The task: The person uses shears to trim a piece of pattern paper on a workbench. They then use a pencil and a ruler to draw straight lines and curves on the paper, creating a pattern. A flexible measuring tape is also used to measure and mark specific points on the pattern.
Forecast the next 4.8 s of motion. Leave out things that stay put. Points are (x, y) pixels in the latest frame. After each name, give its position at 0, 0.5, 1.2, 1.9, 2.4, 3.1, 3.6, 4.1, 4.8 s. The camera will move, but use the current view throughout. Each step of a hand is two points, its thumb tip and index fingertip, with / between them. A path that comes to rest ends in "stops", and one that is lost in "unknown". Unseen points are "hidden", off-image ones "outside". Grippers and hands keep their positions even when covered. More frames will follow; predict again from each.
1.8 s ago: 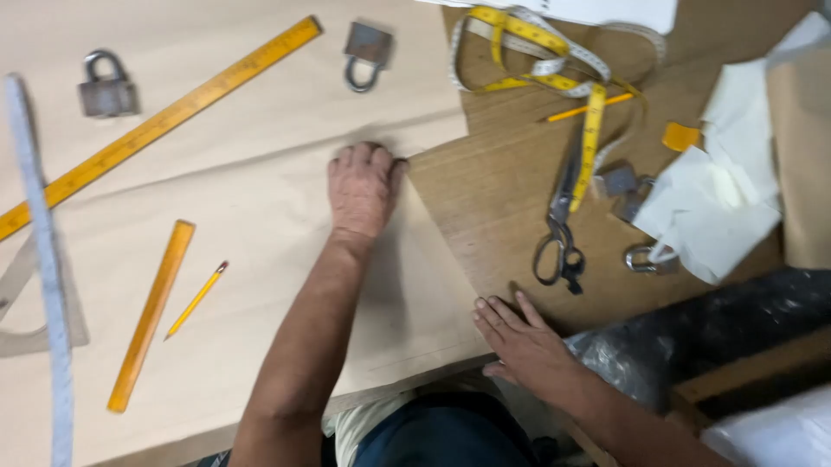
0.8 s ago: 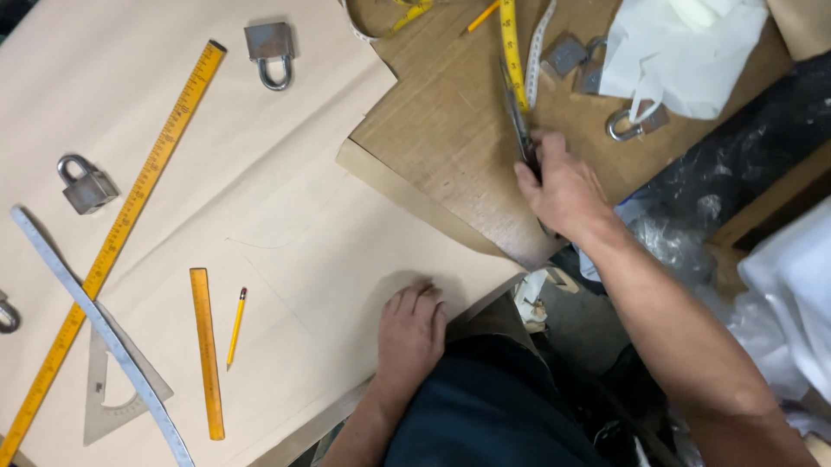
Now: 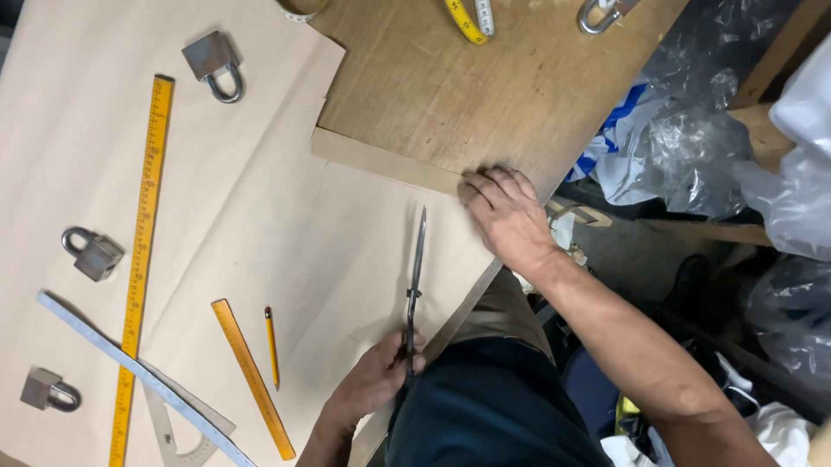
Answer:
metal shears with black handles: (413, 298) (422, 287) (423, 274) (424, 273) (426, 272) (333, 273) (308, 246) stops
left hand: (421, 357)/(426, 347) (420, 346)/(425, 342) (420, 332)/(426, 330) (419, 333)/(426, 330) (416, 328)/(427, 331) (327, 328)/(346, 322) (293, 301)/(315, 300) stops
right hand: (471, 199)/(459, 185) (467, 196)/(468, 187) (468, 186)/(469, 178) (467, 189)/(469, 179) (467, 190)/(469, 180) (402, 180)/(404, 159) (343, 157)/(347, 134) stops

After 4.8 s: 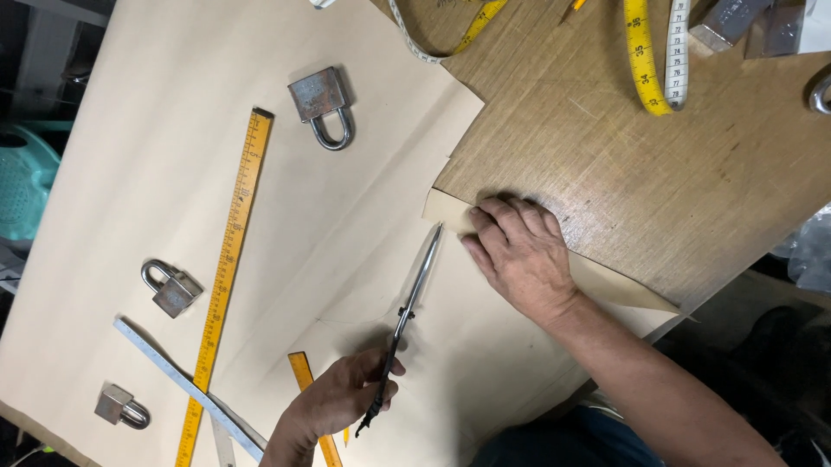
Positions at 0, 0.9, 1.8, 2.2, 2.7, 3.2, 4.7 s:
metal shears with black handles: (405, 318) (320, 288) (292, 271) stops
yellow pencil with eraser: (347, 436) (347, 436) (347, 436) (338, 416) (558, 327) (533, 247) (498, 215)
short orange ruler: (308, 388) (308, 388) (326, 403) (305, 384) stops
left hand: (380, 386)/(401, 377) (328, 356)/(317, 341) outside/(325, 459) (348, 439)/(342, 435) (433, 320)/(429, 294) (449, 175)/(443, 158) (441, 173)/(442, 166)
right hand: (462, 237)/(473, 211) (463, 259)/(476, 219) (494, 286)/(515, 227) (482, 370)/(492, 348) (514, 298)/(493, 282) (499, 219)/(485, 199) (475, 191)/(467, 178)

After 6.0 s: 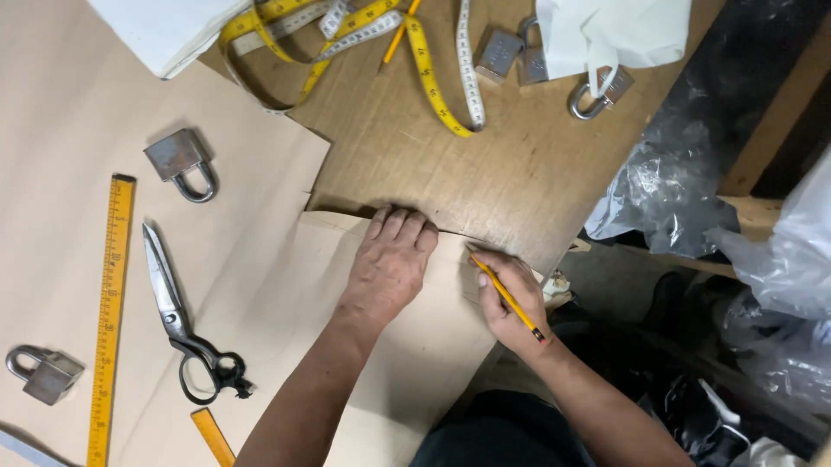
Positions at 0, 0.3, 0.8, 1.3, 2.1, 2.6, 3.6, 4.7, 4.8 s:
yellow pencil with eraser: (506, 296) (511, 285) (509, 280) (518, 267) (498, 344) (549, 334) (519, 288) (506, 288) (507, 287)
short orange ruler: (214, 440) (214, 440) (214, 440) (214, 440) (246, 460) (313, 433) (444, 282) (444, 276) (445, 275)
left hand: (423, 245)/(431, 228) (427, 244)/(434, 233) (428, 245)/(435, 230) (430, 244)/(438, 226) outside outside (460, 321)/(453, 254) (447, 313)/(453, 251) (447, 313)/(453, 251)
right hand: (483, 273)/(474, 253) (485, 263)/(476, 248) (483, 259)/(476, 247) (493, 251)/(483, 231) (486, 343)/(480, 306) (526, 321)/(510, 303) (504, 279)/(489, 262) (494, 281)/(483, 262) (493, 281)/(484, 263)

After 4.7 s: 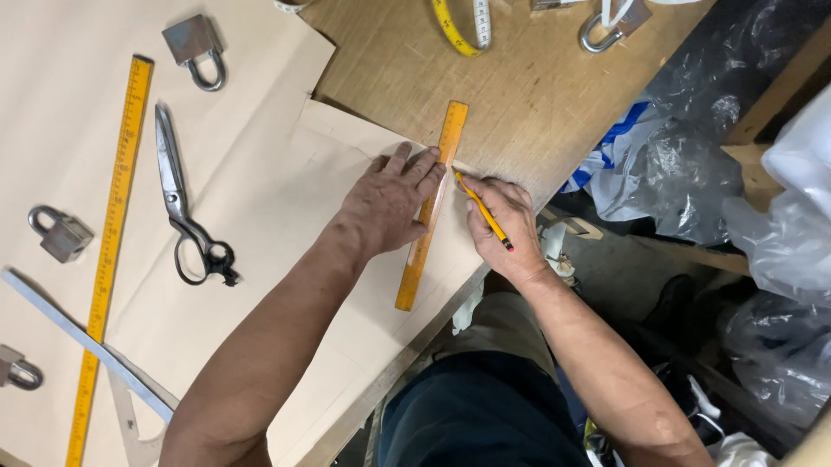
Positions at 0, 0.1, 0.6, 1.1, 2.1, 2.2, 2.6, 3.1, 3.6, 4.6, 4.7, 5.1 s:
yellow pencil with eraser: (483, 210) (483, 209) (483, 211) (483, 214) (484, 217) (486, 218) (488, 217) (491, 218) (494, 221) (499, 228) (503, 233) (509, 237)
short orange ruler: (431, 206) (431, 205) (425, 212) (424, 223) (424, 244) (425, 245) (431, 251) (435, 259) (446, 264) (462, 270) (462, 270) (470, 270)
left hand: (423, 229)/(438, 170) (422, 229)/(437, 169) (423, 232)/(437, 170) (429, 238)/(438, 175) (442, 251)/(437, 191) (443, 252)/(437, 192) (451, 255)/(439, 197) (457, 265)/(440, 204) (470, 266)/(446, 210) (494, 268)/(457, 221) (493, 268)/(456, 221) (502, 266)/(461, 224)
right hand: (472, 202)/(464, 180) (472, 202)/(465, 181) (472, 205)/(460, 183) (471, 208)/(456, 190) (473, 215)/(455, 197) (473, 216)/(454, 198) (474, 215)/(455, 199) (476, 217)/(455, 204) (479, 222)/(457, 211) (483, 228)/(461, 221) (486, 234)/(464, 227) (494, 239)/(471, 233)

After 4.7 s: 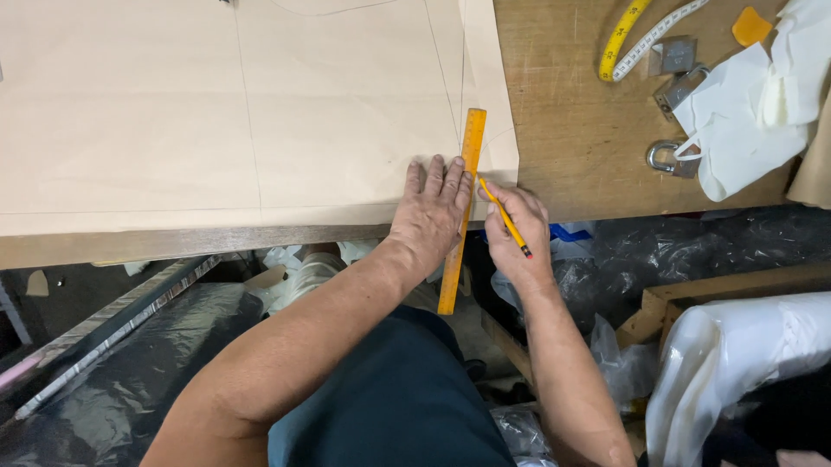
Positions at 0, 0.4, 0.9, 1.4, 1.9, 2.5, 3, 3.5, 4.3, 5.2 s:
yellow pencil with eraser: (505, 217) (505, 224) (504, 243) (541, 257) (445, 303) (305, 280) (242, 150) outside outside outside
short orange ruler: (462, 211) (464, 218) (462, 218) (461, 219) (420, 193) (325, 135) (314, 90) (333, 99) (374, 26) (384, 26)
left hand: (454, 237)/(466, 177) (459, 242)/(465, 184) (461, 243)/(465, 184) (461, 247)/(466, 185) (426, 224)/(419, 159) (256, 185)/(275, 174) (243, 153)/(257, 171) outside outside outside
right hand: (490, 206)/(484, 185) (491, 215)/(483, 194) (491, 234)/(484, 212) (528, 241)/(528, 209) (424, 282)/(424, 273) (298, 296)/(301, 248) (271, 188)/(270, 195) (330, 89)/(409, 59) (370, 3)/outside (368, 1)/outside

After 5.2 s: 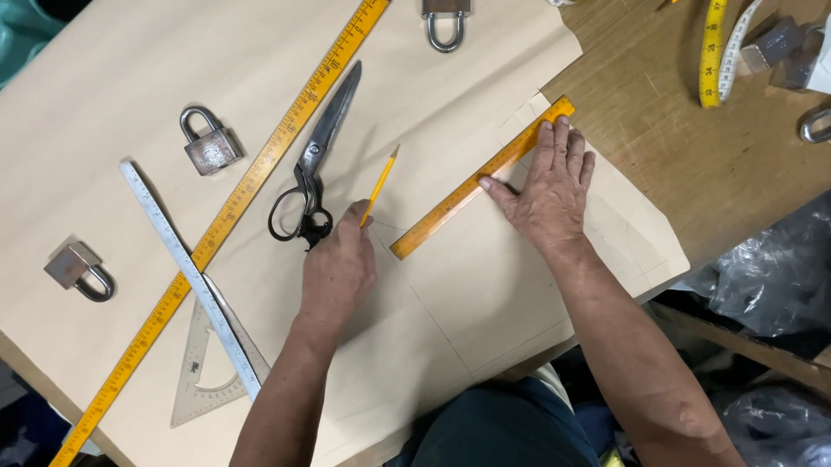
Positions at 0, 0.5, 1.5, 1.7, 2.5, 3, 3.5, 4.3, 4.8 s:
yellow pencil with eraser: (379, 188) (465, 149) (409, 285) (394, 320) (567, 320) (592, 273) (592, 274) (589, 233) (533, 217)
short orange ruler: (482, 178) (495, 167) (497, 171) (488, 187) (448, 333) (455, 336) (455, 336) (455, 336) (443, 304)
left hand: (358, 233)/(359, 206) (438, 193)/(444, 170) (424, 235)/(439, 222) (363, 356)/(367, 361) (395, 369)/(365, 342) (378, 398)/(327, 396) (390, 401)/(347, 389) (488, 370)/(475, 348) (470, 299)/(411, 270)
right hand: (481, 188)/(546, 128) (482, 186)/(547, 124) (485, 189)/(544, 130) (481, 182)/(551, 127) (538, 317)/(559, 308) (561, 281)/(574, 235) (560, 283)/(574, 235) (568, 234)/(557, 207) (508, 226)/(485, 217)

